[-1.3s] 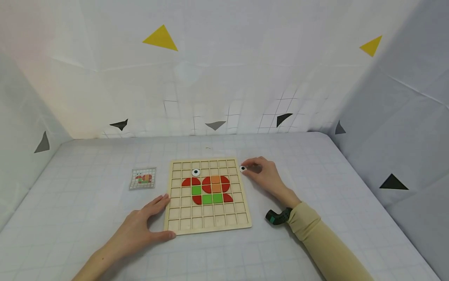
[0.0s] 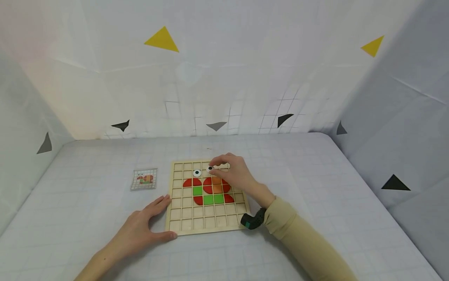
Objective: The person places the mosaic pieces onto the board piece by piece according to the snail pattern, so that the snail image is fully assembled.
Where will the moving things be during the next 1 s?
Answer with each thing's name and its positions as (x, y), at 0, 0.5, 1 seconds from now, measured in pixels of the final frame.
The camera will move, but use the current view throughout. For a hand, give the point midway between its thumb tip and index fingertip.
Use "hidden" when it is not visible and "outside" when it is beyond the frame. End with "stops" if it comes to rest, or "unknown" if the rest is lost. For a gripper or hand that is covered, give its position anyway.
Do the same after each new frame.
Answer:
white mosaic piece with black eye dot: (210, 168) (190, 167) (187, 172)
right hand: (214, 169) (194, 168) (191, 171)

